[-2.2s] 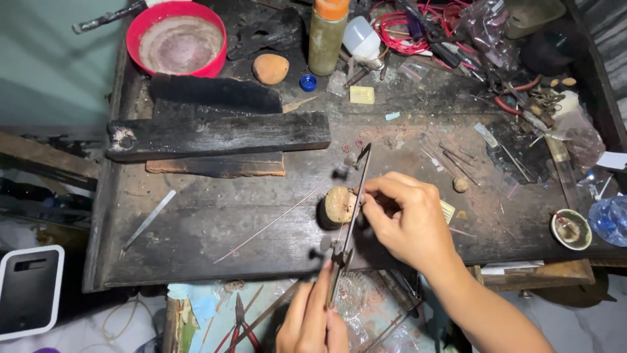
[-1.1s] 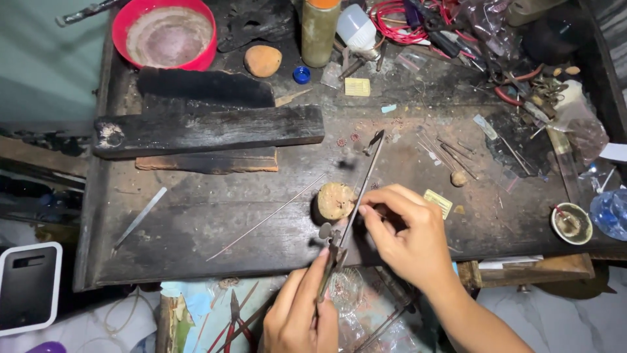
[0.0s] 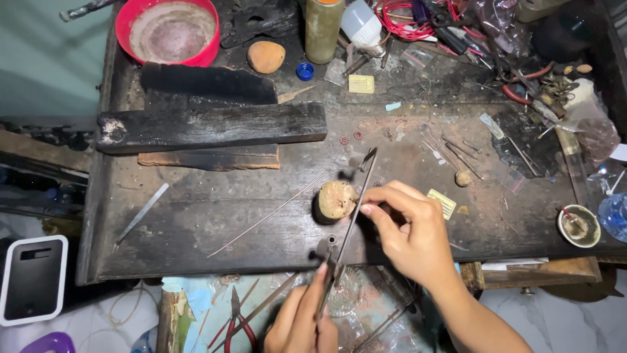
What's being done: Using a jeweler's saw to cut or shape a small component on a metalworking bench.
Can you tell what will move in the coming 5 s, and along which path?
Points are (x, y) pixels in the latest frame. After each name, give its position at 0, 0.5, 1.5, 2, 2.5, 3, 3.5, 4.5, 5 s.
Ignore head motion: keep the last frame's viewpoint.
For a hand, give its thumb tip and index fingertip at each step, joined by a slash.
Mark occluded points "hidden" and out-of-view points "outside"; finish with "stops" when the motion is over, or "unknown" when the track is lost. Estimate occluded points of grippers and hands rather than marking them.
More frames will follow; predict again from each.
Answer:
jeweler's saw: (348, 235) (348, 238) (348, 231) (349, 227) (348, 225) (350, 218) (349, 215) (347, 225) (343, 235)
left hand: (311, 306)/(326, 264) (317, 301)/(327, 264) (323, 295)/(329, 261) (323, 292)/(330, 257) (323, 292)/(328, 256) (327, 294)/(332, 249) (328, 286)/(332, 247) (325, 296)/(329, 259) (319, 302)/(327, 265)

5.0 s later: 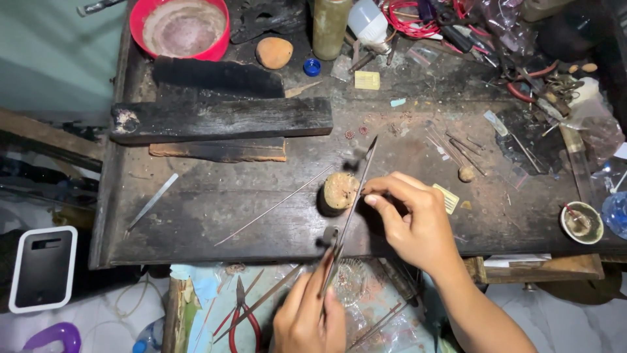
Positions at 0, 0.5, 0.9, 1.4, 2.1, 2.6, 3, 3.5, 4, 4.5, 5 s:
jeweler's saw: (348, 221) (348, 223) (348, 223) (346, 234) (303, 219) (307, 223) (326, 231) (365, 222) (357, 213) (349, 203) (353, 199)
tiny metal jewelry component: (362, 193) (361, 192) (362, 192) (365, 190) (353, 185) (357, 182) (360, 179) (364, 176) (358, 173) (363, 175) (365, 173)
left hand: (324, 285)/(332, 249) (323, 288)/(331, 253) (325, 287)/(331, 254) (320, 300)/(330, 267) (301, 279)/(306, 270) (302, 284)/(307, 272) (308, 293)/(310, 263) (330, 293)/(339, 255) (322, 287)/(335, 246) (320, 285)/(332, 238) (322, 281)/(334, 232)
right hand: (370, 195)/(366, 195) (371, 194)/(366, 196) (370, 195)/(366, 196) (374, 192)/(371, 193) (355, 192)/(362, 189) (348, 255)/(347, 258) (367, 247)/(359, 247) (373, 177)/(371, 179) stops

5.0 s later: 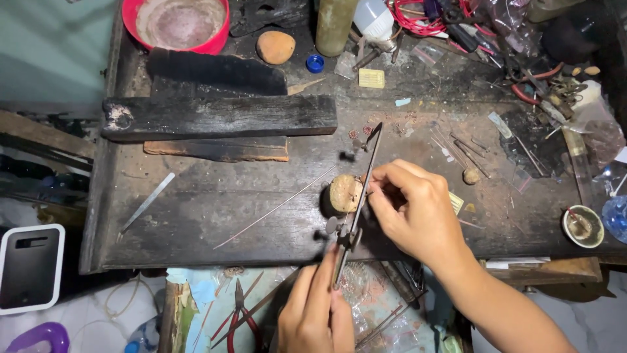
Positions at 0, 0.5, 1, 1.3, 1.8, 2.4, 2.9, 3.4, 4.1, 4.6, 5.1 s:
jeweler's saw: (357, 211) (349, 231) (356, 214) (357, 212) (362, 210) (349, 238) (347, 241) (346, 243) (361, 207) (359, 208) (357, 213)
tiny metal jewelry component: (368, 182) (367, 184) (362, 202) stops
left hand: (324, 296)/(337, 246) (320, 312)/(331, 268) (322, 284)/(334, 245) (320, 284)/(335, 241) (320, 283)/(337, 239) (315, 315)/(329, 268) (316, 309)/(329, 275) (312, 310)/(330, 278) (333, 283)/(336, 244) (333, 282)/(336, 243) (329, 287)/(334, 248)
right hand: (376, 186)/(375, 188) (375, 188)/(373, 188) (371, 207)/(367, 206) stops

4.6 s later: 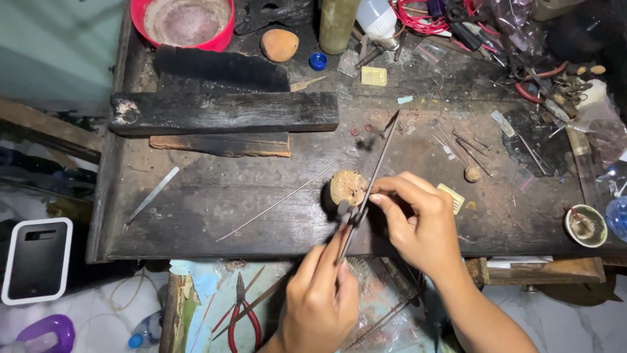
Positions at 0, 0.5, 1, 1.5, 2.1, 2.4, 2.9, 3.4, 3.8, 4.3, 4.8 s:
jeweler's saw: (365, 196) (363, 201) (365, 199) (365, 193) (357, 216) (361, 205) (355, 220) (353, 227) (352, 224) (349, 232) (353, 233)
left hand: (339, 268)/(343, 229) (335, 272)/(341, 234) (336, 271)/(341, 232) (340, 265)/(344, 228) (330, 284)/(340, 247) (334, 275)/(339, 238) (325, 286)/(338, 253) (325, 293)/(338, 259) stops
right hand: (376, 195)/(373, 196) (377, 194)/(374, 196) (376, 194)/(374, 195) (377, 195)/(373, 196) (377, 195)/(373, 197) (376, 195)/(373, 196) (377, 194)/(374, 195) (376, 194)/(374, 193) (376, 195)/(373, 194) (383, 194)/(381, 195) (369, 199)/(375, 212)

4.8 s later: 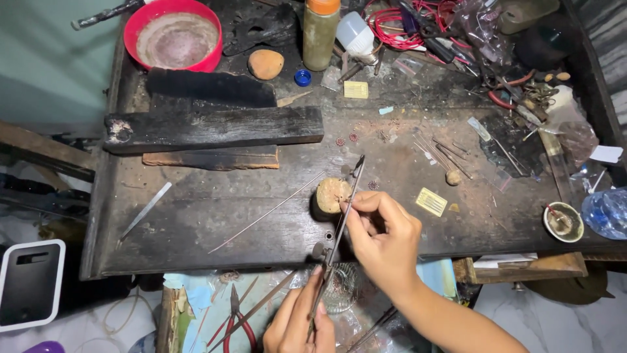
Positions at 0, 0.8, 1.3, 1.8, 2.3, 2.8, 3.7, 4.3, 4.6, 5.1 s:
jeweler's saw: (337, 239) (345, 226) (352, 214) (346, 205) (343, 204) (345, 205) (336, 215) (349, 205) (348, 209) (350, 203)
tiny metal jewelry component: (347, 203) (349, 189) (350, 181) (355, 182) (355, 182) (355, 183) (352, 198) stops
left hand: (313, 300)/(322, 269) (308, 295)/(320, 262) (318, 281)/(327, 246) (313, 286)/(325, 241) (316, 279)/(324, 237) (316, 282)/(325, 240) (308, 277)/(317, 245) (317, 273)/(327, 231) (314, 280)/(325, 238) (322, 270)/(328, 232)
right hand: (352, 206)/(357, 218) (381, 210)/(375, 210) (362, 181)/(358, 189) (363, 183)/(362, 189) (363, 185)/(359, 190) (362, 186)/(360, 191) (358, 201)/(356, 203) stops

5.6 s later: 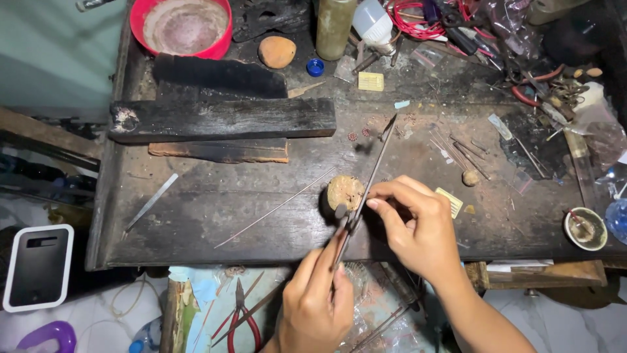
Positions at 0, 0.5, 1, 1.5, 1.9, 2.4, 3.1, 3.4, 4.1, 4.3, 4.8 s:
jeweler's saw: (362, 198) (364, 200) (363, 197) (363, 201) (355, 220) (352, 225) (362, 205) (357, 214) (356, 216) (353, 225) (349, 234)
left hand: (336, 269)/(341, 233) (336, 271)/(340, 236) (336, 268)/(341, 233) (334, 273)/(339, 235) (327, 290)/(335, 252) (323, 292)/(333, 259) (334, 273)/(340, 236) (328, 287)/(336, 247) (330, 285)/(334, 247) (326, 293)/(334, 256) (322, 299)/(333, 267)

